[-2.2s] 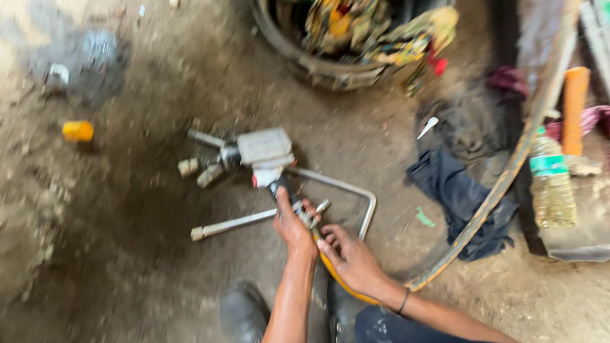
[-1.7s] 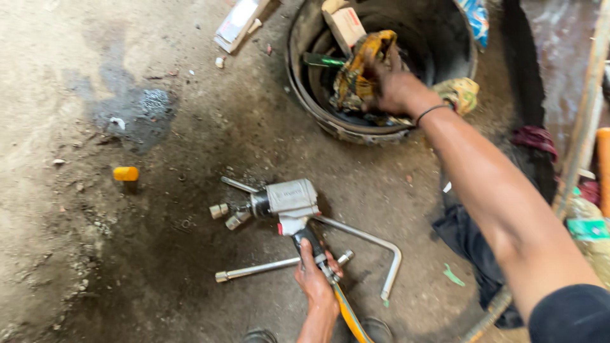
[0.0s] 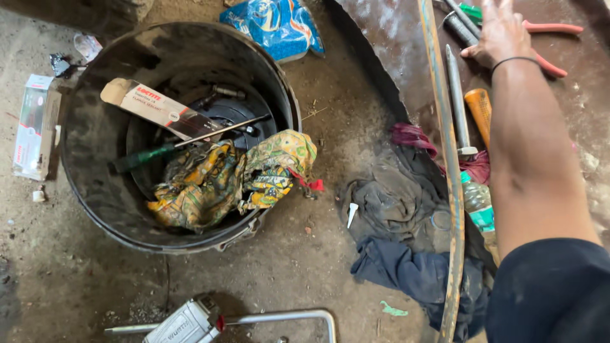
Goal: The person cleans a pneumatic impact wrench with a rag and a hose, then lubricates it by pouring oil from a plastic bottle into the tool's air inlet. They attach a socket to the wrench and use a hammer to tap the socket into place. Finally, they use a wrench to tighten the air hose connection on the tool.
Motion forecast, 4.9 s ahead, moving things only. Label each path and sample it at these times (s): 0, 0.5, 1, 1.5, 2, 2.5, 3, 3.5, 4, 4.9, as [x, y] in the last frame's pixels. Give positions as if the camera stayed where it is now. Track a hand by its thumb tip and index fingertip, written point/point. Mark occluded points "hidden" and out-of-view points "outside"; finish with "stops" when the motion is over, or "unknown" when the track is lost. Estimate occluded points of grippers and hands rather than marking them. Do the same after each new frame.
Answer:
silver pneumatic impact wrench: hidden hidden [185, 337] outside outside outside outside outside outside outside
small green-handled screwdriver: [469, 11] [471, 13] [486, 28] [368, 316] outside outside outside hidden hidden hidden
right hand: [464, 59]/outside [450, 48]/[464, 31] [479, 39]/[492, 37] [379, 302]/[385, 288] outside outside outside outside outside outside

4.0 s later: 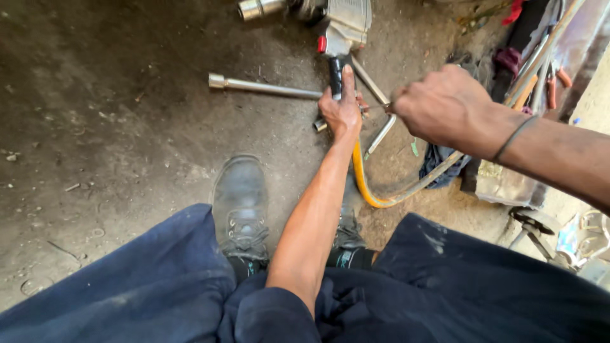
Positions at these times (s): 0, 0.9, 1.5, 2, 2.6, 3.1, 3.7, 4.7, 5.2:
silver pneumatic impact wrench: [343, 23] [352, 25] [349, 24] [331, 24] [327, 0] outside outside [343, 5] outside
orange air hose: [419, 185] [419, 185] [419, 185] [419, 185] [419, 185] [411, 201] [474, 201] [520, 207] [520, 207]
small green-handled screwdriver: hidden hidden [384, 110] [481, 96] outside hidden hidden hidden hidden
dark blue rag: [440, 167] [440, 167] [440, 167] [440, 167] [440, 167] [440, 167] [440, 167] [448, 146] [431, 111]
left hand: [348, 68]/[353, 89] [354, 71]/[357, 88] [351, 73]/[354, 94] [338, 69]/[342, 93] [338, 52]/[343, 76] [349, 45]/[356, 63] [356, 47]/[364, 63] [357, 55]/[354, 70] [348, 47]/[348, 57]
right hand: [416, 108]/[422, 111] [394, 124]/[400, 125] [409, 114]/[411, 114] [470, 96]/[469, 105] [452, 96]/[454, 85] [351, 143]/[344, 133] [376, 127]/[391, 96] [468, 146]/[468, 148] [410, 131]/[412, 125]

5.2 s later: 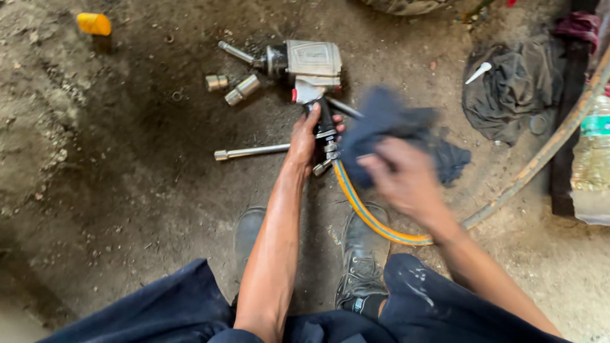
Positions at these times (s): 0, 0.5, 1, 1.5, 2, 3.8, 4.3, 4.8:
silver pneumatic impact wrench: [310, 69] [310, 66] [313, 66] [311, 68] [319, 72] [289, 115] stops
orange air hose: [472, 221] [472, 221] [472, 221] [472, 221] [469, 227] hidden [356, 232] [448, 264]
dark blue rag: [396, 133] [376, 138] [376, 142] [401, 139] [455, 125] stops
steel ring spanner: hidden hidden hidden hidden hidden outside outside [182, 129]
left hand: [316, 106]/[327, 109] [322, 111]/[322, 105] [315, 103]/[324, 107] [313, 104]/[329, 111] [335, 100]/[341, 110] [46, 306]/[46, 308] [122, 274]/[116, 278] [166, 156]/[155, 142]
right hand: [366, 161]/[374, 153] [337, 148]/[336, 134] [330, 157]/[334, 141] [428, 142]/[423, 122] [338, 183]/[339, 183] unknown

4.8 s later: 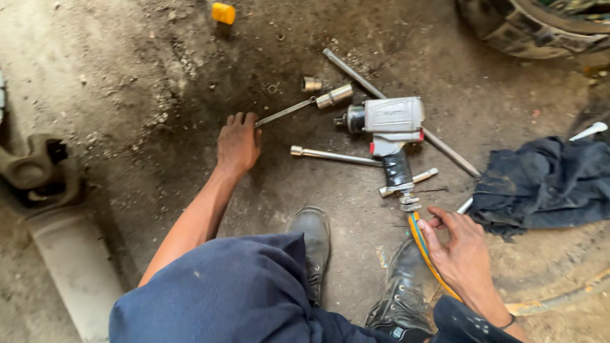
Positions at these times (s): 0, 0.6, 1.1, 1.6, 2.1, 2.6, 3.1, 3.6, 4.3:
silver pneumatic impact wrench: [391, 124] [391, 124] [391, 124] [402, 130] [400, 129] [398, 127] [397, 127] [400, 124] [401, 123]
orange air hose: [519, 309] [548, 280] [548, 280] [517, 295] [508, 292] [507, 289] [512, 286] [518, 284] [524, 280]
steel ring spanner: [284, 112] [357, 183] [449, 217] [453, 178] [433, 161] [404, 139] [392, 137] [397, 121] [413, 122]
left hand: [258, 132]/[254, 118] [331, 215]/[328, 213] [393, 197]/[393, 196] [414, 204]/[416, 195] [416, 202]/[419, 196] [417, 210]/[416, 194] [417, 208]/[415, 195] [417, 206]/[417, 207] [417, 205]/[433, 209]
right hand: [420, 226]/[430, 209] [385, 230]/[386, 203] [454, 233]/[458, 230] [437, 202]/[444, 203] [459, 178]/[448, 182] [437, 146]/[428, 151] [411, 141]/[408, 141] [427, 121]/[423, 113] [445, 128]/[446, 119]

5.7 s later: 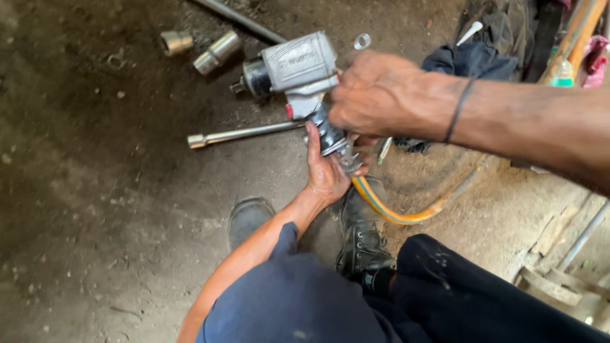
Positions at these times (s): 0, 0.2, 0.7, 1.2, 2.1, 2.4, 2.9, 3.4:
silver pneumatic impact wrench: [297, 73] [302, 76] [304, 76] [306, 82] [313, 78] [309, 78] [315, 83] [310, 88]
orange air hose: [438, 206] [437, 201] [453, 193] [448, 198] [437, 207] [428, 213] [442, 211] [452, 207]
steel ring spanner: [355, 95] [355, 113] [399, 153] [376, 205] [364, 121] [331, 110] [352, 119] [378, 208]
left hand: [303, 126]/[353, 132] [304, 131]/[349, 138] [310, 126]/[340, 130] [311, 131]/[346, 142] [320, 133]/[345, 135] [339, 140]/[343, 129] [327, 140]/[341, 132] [314, 139]/[346, 151]
right hand: [364, 135]/[365, 119] [355, 137]/[360, 129] [376, 170]/[375, 161] [361, 190]/[365, 191] [352, 150]/[361, 148] [330, 150]/[336, 148] [338, 158]/[342, 158] [352, 188]/[358, 179]

